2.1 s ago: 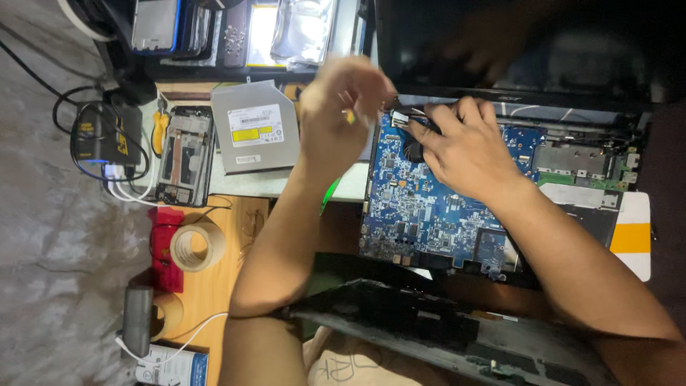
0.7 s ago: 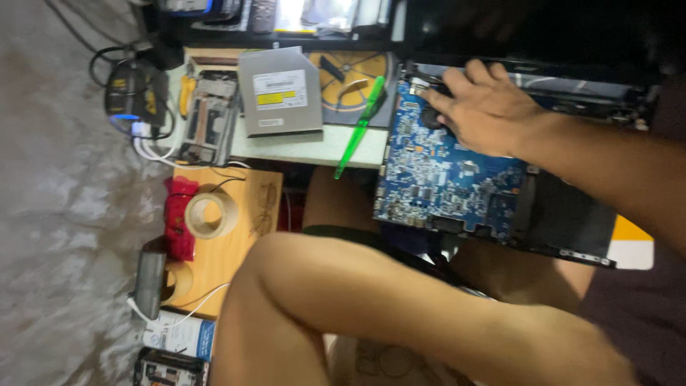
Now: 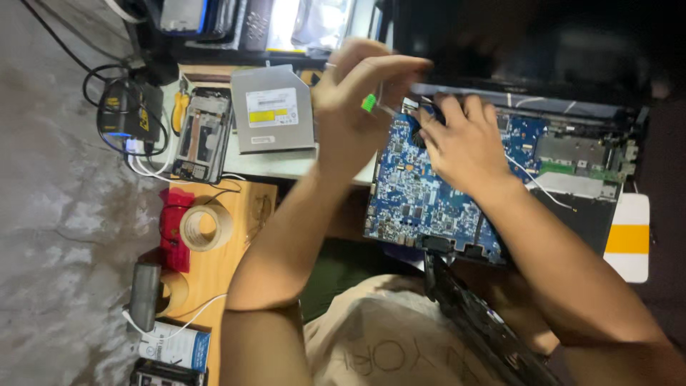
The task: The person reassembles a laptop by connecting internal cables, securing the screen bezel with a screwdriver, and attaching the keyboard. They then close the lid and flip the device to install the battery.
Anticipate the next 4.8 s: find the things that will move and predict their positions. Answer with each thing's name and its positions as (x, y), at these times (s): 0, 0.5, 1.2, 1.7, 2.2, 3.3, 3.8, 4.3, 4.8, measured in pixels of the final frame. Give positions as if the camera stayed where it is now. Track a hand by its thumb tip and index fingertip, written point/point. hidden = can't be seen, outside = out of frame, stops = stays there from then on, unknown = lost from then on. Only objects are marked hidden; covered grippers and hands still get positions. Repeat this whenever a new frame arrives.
green toothbrush: (369, 103) (362, 122) (354, 141) stops
left hand: (414, 103)/(432, 76) (412, 72)/(401, 76) (395, 1)/outside (400, 18)/(402, 7) unknown
right hand: (422, 138)/(418, 111) (422, 133)/(415, 109) (425, 137)/(414, 108) (402, 124)/(416, 117) (409, 124)/(417, 119) (415, 128)/(420, 120) (417, 127)/(421, 115) (540, 87)/(542, 73) unknown

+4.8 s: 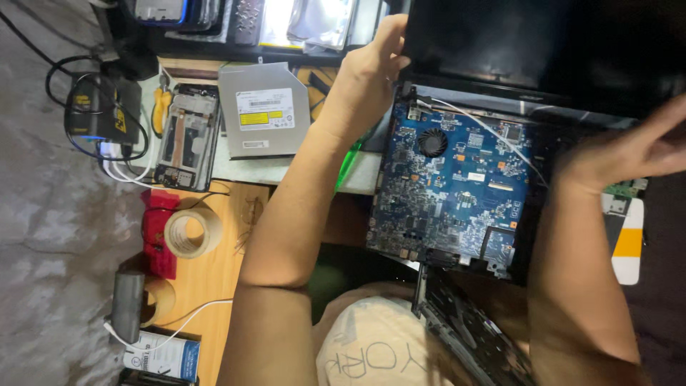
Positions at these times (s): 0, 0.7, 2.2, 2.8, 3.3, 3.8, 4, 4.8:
open black laptop with exposed blue motherboard: (521, 139) (521, 135) (501, 136) (510, 144) (530, 142) (517, 150) (505, 177) (528, 140)
left hand: (399, 61)/(408, 17) (392, 72)/(395, 44) (309, 121)/(308, 118) (380, 212)/(376, 220) (398, 227)/(401, 200) (396, 239)/(402, 207) (391, 240)/(394, 209) (393, 21)/(388, 25)

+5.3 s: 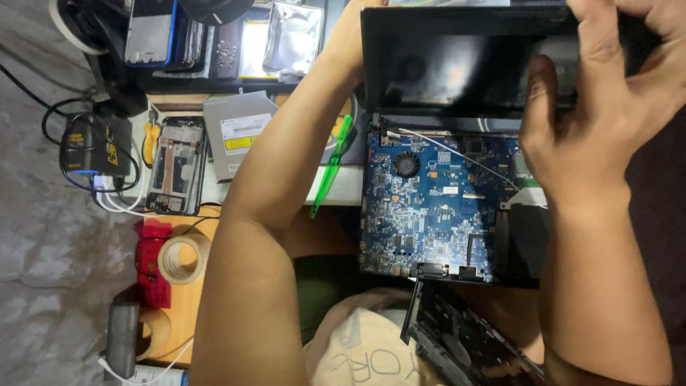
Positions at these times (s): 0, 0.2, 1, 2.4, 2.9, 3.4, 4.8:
open black laptop with exposed blue motherboard: (493, 155) (486, 156) (483, 162) (474, 165) stops
left hand: (392, 53)/(388, 43) (392, 45)/(390, 36) (250, 100)/(241, 83) (361, 149)/(380, 132) (365, 149)/(381, 134) (362, 131)/(362, 135) (388, 142)/(385, 146)
right hand: (546, 89)/(568, 22) (541, 92)/(561, 26) (563, 101)/(578, 52) (542, 92)/(532, 73) (541, 86)/(532, 71) (546, 87)/(538, 70) (548, 91)/(548, 74)

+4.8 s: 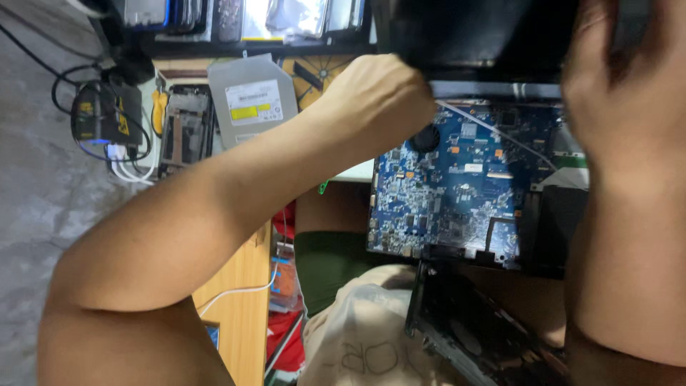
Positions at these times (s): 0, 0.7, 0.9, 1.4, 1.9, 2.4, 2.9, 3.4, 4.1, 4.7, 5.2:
open black laptop with exposed blue motherboard: (506, 129) (512, 132) (511, 127) hidden hidden hidden hidden hidden (519, 120) (521, 126) (524, 131)
left hand: (408, 100)/(405, 105) (426, 111)/(428, 109) (395, 91)/(390, 97) (392, 89)/(397, 90) (401, 84)/(408, 86) (404, 81)/(408, 82) (408, 85)/(406, 89) (414, 86)/(412, 89) (414, 89)/(410, 94) (413, 86)/(411, 91) (393, 127)/(381, 115)

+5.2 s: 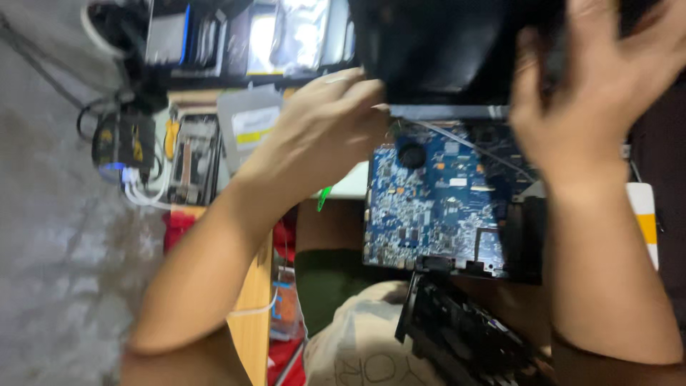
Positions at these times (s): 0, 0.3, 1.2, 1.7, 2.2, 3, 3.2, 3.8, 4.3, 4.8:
open black laptop with exposed blue motherboard: (493, 145) (499, 142) (486, 133) (478, 138) (479, 138) (482, 140) (480, 140) (482, 141) (485, 141) (489, 141)
silver precision screwdriver with red cap: hidden (466, 103) (495, 18) (482, 24) (489, 25) (480, 35) (480, 35) stops
left hand: (378, 144)/(367, 134) (446, 139)/(369, 125) (475, 56)/(426, 59) (475, 55)/(420, 61) (484, 56)/(431, 55) (476, 57)/(429, 57) (478, 59)/(432, 53) (476, 65)/(439, 48) (477, 63)/(441, 42) (465, 62)/(443, 41)
right hand: (545, 64)/(566, 5) (536, 69)/outside (430, 157)/(434, 153) (406, 152)/(403, 138) (389, 127)/(394, 97) (384, 141)/(387, 114) (383, 134)/(385, 105) (379, 146)/(381, 100) (390, 118)/(392, 111) (392, 110)/(400, 82)

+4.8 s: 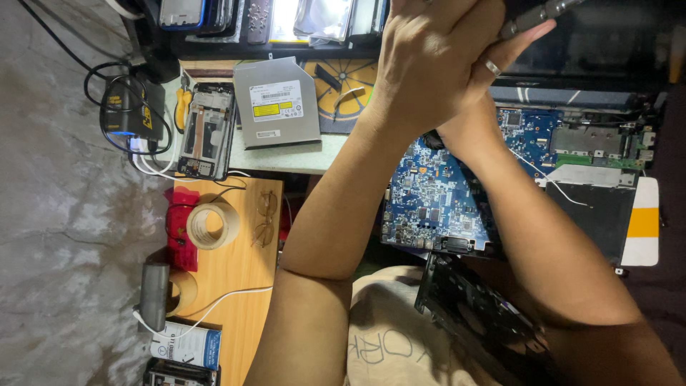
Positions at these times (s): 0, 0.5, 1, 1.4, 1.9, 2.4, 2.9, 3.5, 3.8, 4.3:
open black laptop with exposed blue motherboard: (525, 127) (525, 127) (526, 126) (526, 126) (525, 127) (525, 129) (527, 131) (533, 126) (532, 135) (530, 140)
silver precision screwdriver with red cap: (539, 15) (541, 19) (537, 22) (538, 20) (539, 22) (535, 20) (527, 20) (548, 23) (561, 25) (426, 36)
left hand: (518, 39)/(498, 14) (518, 40)/(499, 15) (530, 39)/(501, 15) (535, 40)/(503, 15) (543, 42)/(508, 8) (530, 38)/(509, 14) (532, 36)/(506, 16) (519, 68)/(493, 40) (510, 67)/(472, 44) (445, 53)/(423, 53)
right hand: (421, 92)/(430, 63) (416, 94)/(426, 61) (411, 101)/(426, 69) (408, 98)/(421, 62) (412, 97)/(420, 61) (423, 134)/(426, 126) (430, 112)/(430, 95) (425, 132)/(426, 104) (418, 140)/(418, 121) (416, 148)/(420, 140)

